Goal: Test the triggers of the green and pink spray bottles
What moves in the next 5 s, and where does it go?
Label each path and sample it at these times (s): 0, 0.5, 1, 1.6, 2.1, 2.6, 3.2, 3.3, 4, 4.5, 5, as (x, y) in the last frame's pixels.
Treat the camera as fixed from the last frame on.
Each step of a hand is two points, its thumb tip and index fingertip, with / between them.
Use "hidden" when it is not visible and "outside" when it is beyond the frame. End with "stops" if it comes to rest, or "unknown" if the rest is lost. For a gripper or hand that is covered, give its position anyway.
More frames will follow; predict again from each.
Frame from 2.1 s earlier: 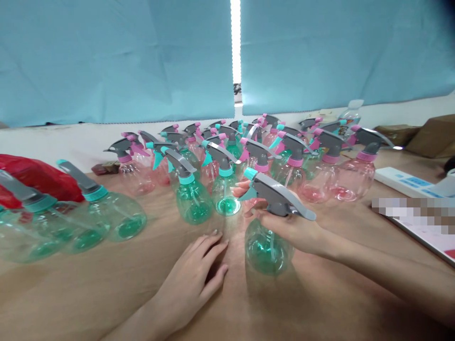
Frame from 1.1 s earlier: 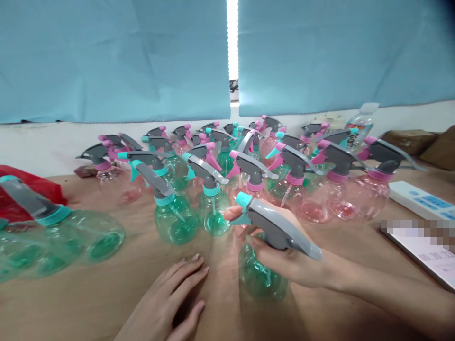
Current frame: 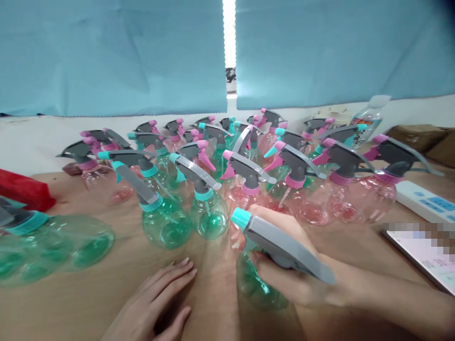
right hand: (265, 261)/(252, 253) (262, 258)/(240, 237) (253, 252)/(236, 235) (245, 250)/(234, 237) (246, 248)/(225, 228) (251, 253)/(218, 229) (259, 255)/(236, 242) (263, 256)/(247, 250) (258, 247)/(233, 229) (253, 248)/(238, 233) (254, 250)/(244, 250)

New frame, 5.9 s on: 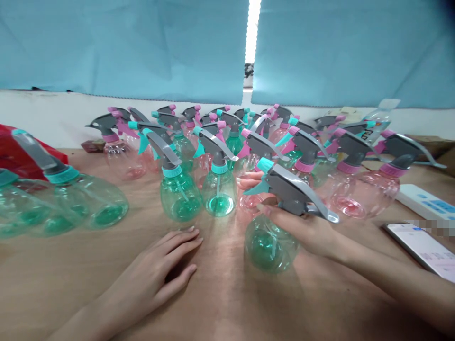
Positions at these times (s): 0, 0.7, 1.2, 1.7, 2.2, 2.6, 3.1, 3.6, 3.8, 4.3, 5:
green spray bottle with grey trigger head: (274, 230) (262, 262) (242, 315) (150, 295) (127, 213) (138, 197) (135, 188) stops
green spray bottle with grey trigger head: (178, 188) (178, 188) (178, 188) (178, 188) (178, 188) (176, 191) (178, 193) (203, 256) (231, 273) (286, 277) (282, 248)
left hand: (193, 268)/(203, 241) (194, 266)/(208, 249) (201, 337)/(214, 289) (152, 331)/(125, 272) (116, 235)/(99, 203) (132, 213)/(115, 191) (127, 212)/(106, 176) (210, 321)/(198, 243) (240, 329)/(228, 252) outside/(297, 245) (238, 277)/(247, 230)
right hand: (269, 211)/(267, 212) (256, 250)/(239, 238) (227, 306)/(199, 302) outside/(57, 256) (92, 181)/(127, 165) (143, 167)/(168, 140) (150, 170)/(165, 154) (149, 267)/(184, 242) outside/(239, 293) (298, 320)/(310, 278) (268, 219)/(281, 223)

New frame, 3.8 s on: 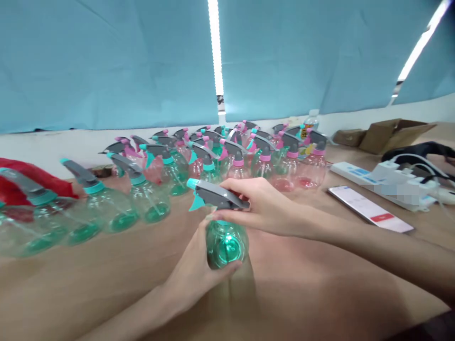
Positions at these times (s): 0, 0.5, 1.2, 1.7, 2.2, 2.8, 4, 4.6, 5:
green spray bottle with grey trigger head: (227, 233) (262, 227) (257, 209) (259, 199) stops
left hand: (236, 256)/(221, 212) (280, 257)/(260, 198) (234, 241)/(234, 206) (231, 237)/(233, 215) stops
right hand: (213, 220)/(226, 210) (251, 211)/(257, 198) (239, 184)/(247, 185) (243, 175)/(245, 174) (243, 174)/(240, 170) (244, 174)/(244, 172) (244, 174)/(241, 172) (243, 173)/(240, 170) (243, 169)/(242, 172)

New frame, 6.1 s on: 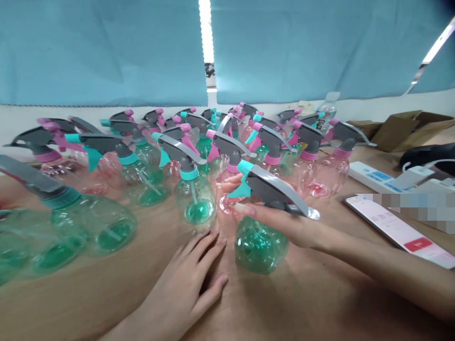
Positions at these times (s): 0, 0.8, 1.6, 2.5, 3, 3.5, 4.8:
right hand: (238, 212)/(232, 185) (237, 206)/(228, 188) (239, 207)/(240, 209) (240, 208)/(244, 205) (244, 206)/(269, 210) (241, 212)/(254, 217) (244, 213)/(248, 210)

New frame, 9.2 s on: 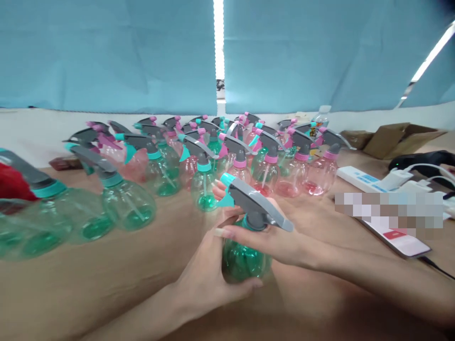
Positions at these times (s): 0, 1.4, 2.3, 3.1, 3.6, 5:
green spray bottle with grey trigger head: (247, 244) (167, 197) (167, 189) stops
pale green spray bottle with grey trigger head: (205, 182) (205, 182) (205, 182) (213, 205) (263, 253) (272, 211)
left hand: (255, 278)/(240, 214) (125, 274)/(137, 258) (168, 239)/(178, 229) (198, 244)/(193, 219) (272, 284)/(256, 225) (229, 250)/(238, 221)
right hand: (218, 234)/(224, 227) (148, 187)/(160, 184) (204, 190)/(217, 178) (199, 215)/(219, 188) (253, 267)/(261, 225) (257, 184)/(264, 191)

